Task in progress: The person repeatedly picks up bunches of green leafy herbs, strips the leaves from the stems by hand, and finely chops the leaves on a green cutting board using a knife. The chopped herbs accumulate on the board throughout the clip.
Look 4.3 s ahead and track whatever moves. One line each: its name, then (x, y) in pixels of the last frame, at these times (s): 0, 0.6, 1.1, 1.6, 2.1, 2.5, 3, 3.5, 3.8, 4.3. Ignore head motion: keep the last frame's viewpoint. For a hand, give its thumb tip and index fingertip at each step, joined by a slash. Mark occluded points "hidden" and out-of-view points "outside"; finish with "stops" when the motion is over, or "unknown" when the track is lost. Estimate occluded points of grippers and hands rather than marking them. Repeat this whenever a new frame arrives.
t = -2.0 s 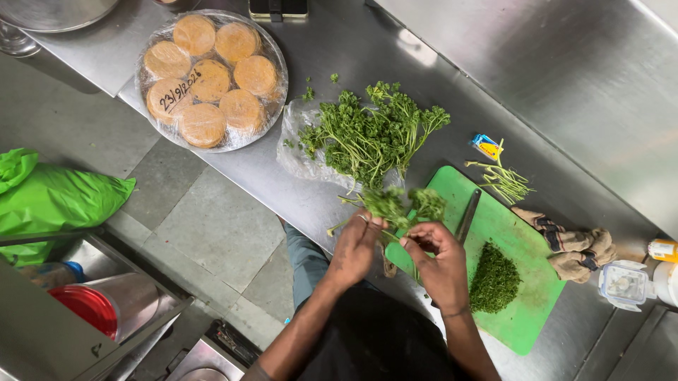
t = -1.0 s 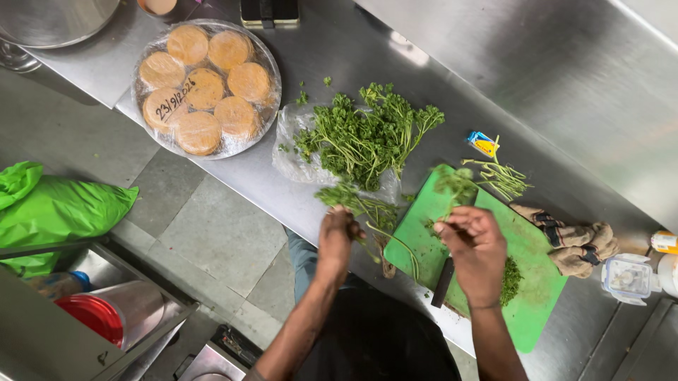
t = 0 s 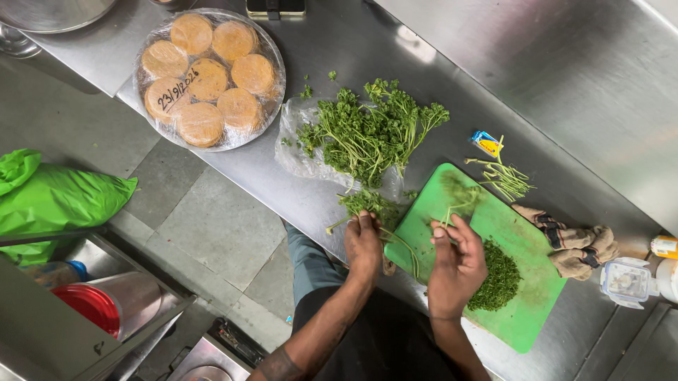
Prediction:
small bunch of parsley sprigs: (367, 207) (395, 213) (345, 201) (390, 210) (404, 218) (416, 242) (420, 249) (415, 264) (415, 268) (394, 273)
left hand: (364, 211)/(376, 218) (392, 218)/(400, 230) (340, 204)/(355, 216) (380, 215)/(387, 222) (392, 223)/(397, 233) (411, 248)/(409, 266) (414, 257)/(411, 269) (409, 262)/(406, 269) (413, 276)/(406, 273) (374, 283)/(383, 269)
right hand: (438, 231)/(450, 216) (402, 245)/(401, 235) (466, 243)/(470, 239) (394, 237)/(402, 236) (403, 239)/(435, 209) (434, 239)/(412, 225) (442, 237)/(416, 228) (416, 243)/(409, 248) (419, 245)/(412, 249) (394, 249)/(387, 252)

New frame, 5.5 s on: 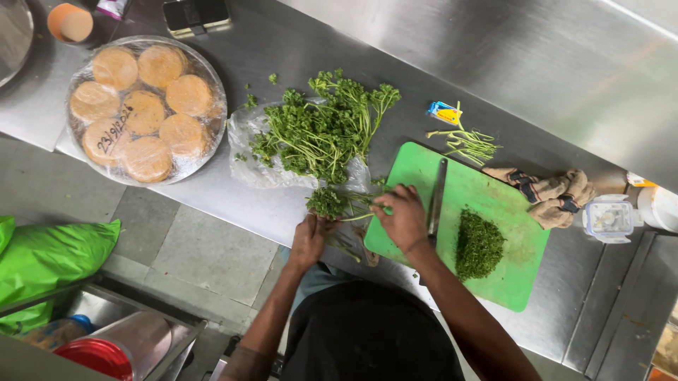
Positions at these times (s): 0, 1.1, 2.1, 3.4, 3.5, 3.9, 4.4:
small bunch of parsley sprigs: (325, 206) (302, 181) (300, 180) (359, 221) (374, 220) (408, 227) (363, 238)
left hand: (320, 214)/(327, 215) (306, 197)/(298, 193) (299, 188)/(298, 188) (358, 230)/(365, 233) (375, 232)/(376, 228) (402, 239)/(398, 243) (364, 251)/(363, 250)
right hand: (374, 210)/(378, 205) (360, 221)/(363, 209) (417, 208)/(419, 195) (422, 230)/(426, 231) (414, 235)/(418, 236) (411, 248)/(417, 251) (410, 233)/(429, 212)

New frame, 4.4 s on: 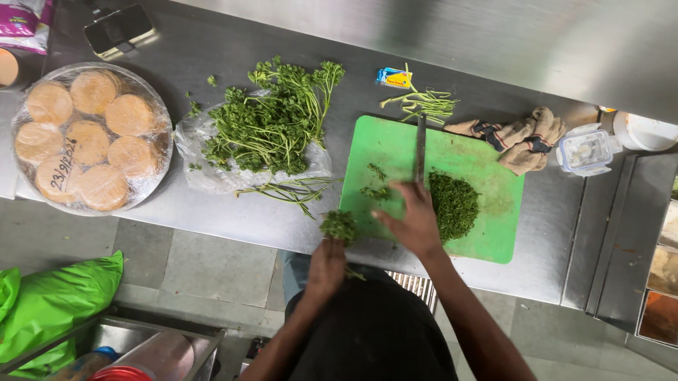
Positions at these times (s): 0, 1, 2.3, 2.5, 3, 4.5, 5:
small bunch of parsley sprigs: (337, 229) (384, 239) (374, 226) (373, 227) (375, 226) (331, 197) (304, 171)
left hand: (340, 241)/(340, 239) (376, 235)/(372, 250) (356, 232)/(359, 222) (360, 231)/(359, 221) (356, 233)/(359, 221) (330, 208)/(333, 221) (302, 183)/(312, 198)
right hand: (377, 214)/(392, 188) (381, 223)/(375, 221) (369, 229)/(367, 218) (370, 230)/(367, 219) (369, 229)/(369, 215) (401, 195)/(400, 192) (384, 209)/(384, 195)

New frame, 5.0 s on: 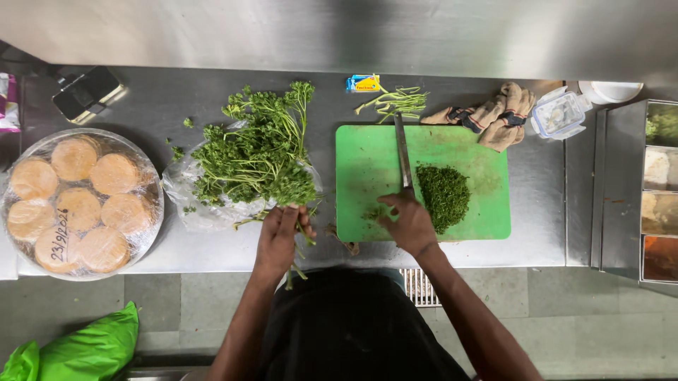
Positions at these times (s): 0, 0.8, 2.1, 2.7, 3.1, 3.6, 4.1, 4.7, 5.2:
small bunch of parsley sprigs: (293, 194) (357, 202) (371, 200) (371, 199) (371, 197) (373, 199) (373, 198) (376, 194) (382, 197)
left hand: (294, 206)/(307, 219) (352, 213)/(360, 223) (353, 210)/(351, 211) (377, 200)/(371, 185) (376, 201)/(372, 191) (373, 195)/(371, 187) (372, 199)/(374, 182) (373, 200)/(374, 191) (364, 214)/(378, 196)
right hand: (380, 213)/(377, 199) (383, 212)/(378, 209) (379, 208)/(380, 197) (376, 206)/(383, 191) (375, 211)/(379, 195) (377, 203)/(383, 194) (383, 199)/(381, 192) (384, 197)/(381, 185) (387, 200)/(385, 190)

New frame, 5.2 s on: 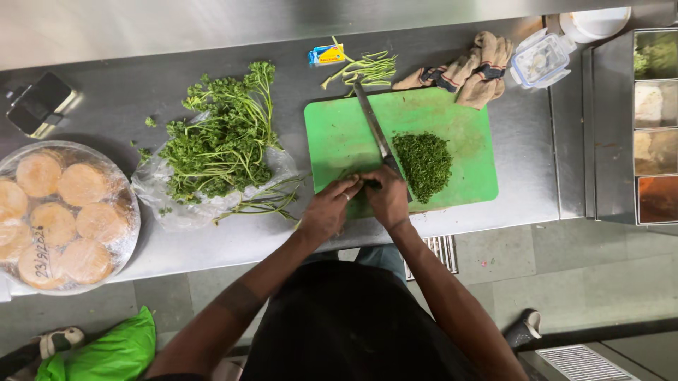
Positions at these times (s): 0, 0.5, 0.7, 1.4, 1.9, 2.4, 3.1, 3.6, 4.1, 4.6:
left hand: (346, 203)/(358, 183) (360, 181)/(364, 165) (359, 178)/(367, 165) (356, 190)/(358, 185) (355, 183)/(358, 171) (363, 187)/(360, 178) (363, 192)/(360, 178) (362, 184)/(361, 173) stops
right hand: (368, 186)/(365, 176) (372, 186)/(368, 171) (372, 188)/(369, 172) (369, 193)/(363, 174) (370, 185)/(366, 179) (368, 187)/(368, 181) (370, 189)/(372, 179) (348, 200)/(370, 177) (359, 194)/(368, 179) (351, 195)/(370, 179)

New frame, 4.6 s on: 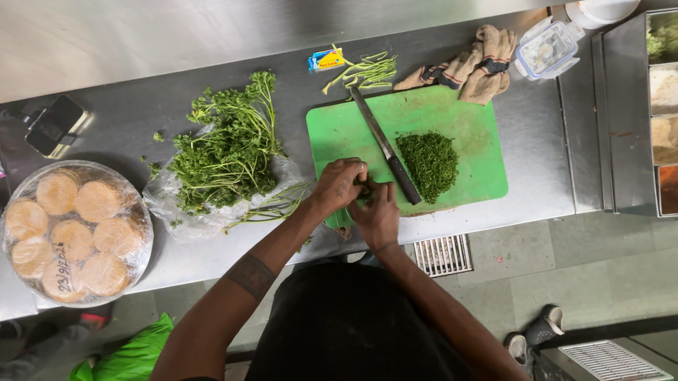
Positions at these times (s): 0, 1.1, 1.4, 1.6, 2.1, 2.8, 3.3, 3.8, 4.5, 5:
right hand: (352, 202)/(370, 185) (361, 195)/(369, 188) (362, 194)/(369, 187) (365, 193)/(367, 187) (366, 191)/(368, 186) (368, 190)/(369, 185) (367, 193)/(365, 186) (367, 192)/(373, 178) (370, 192)/(372, 186) (401, 178)/(402, 166)

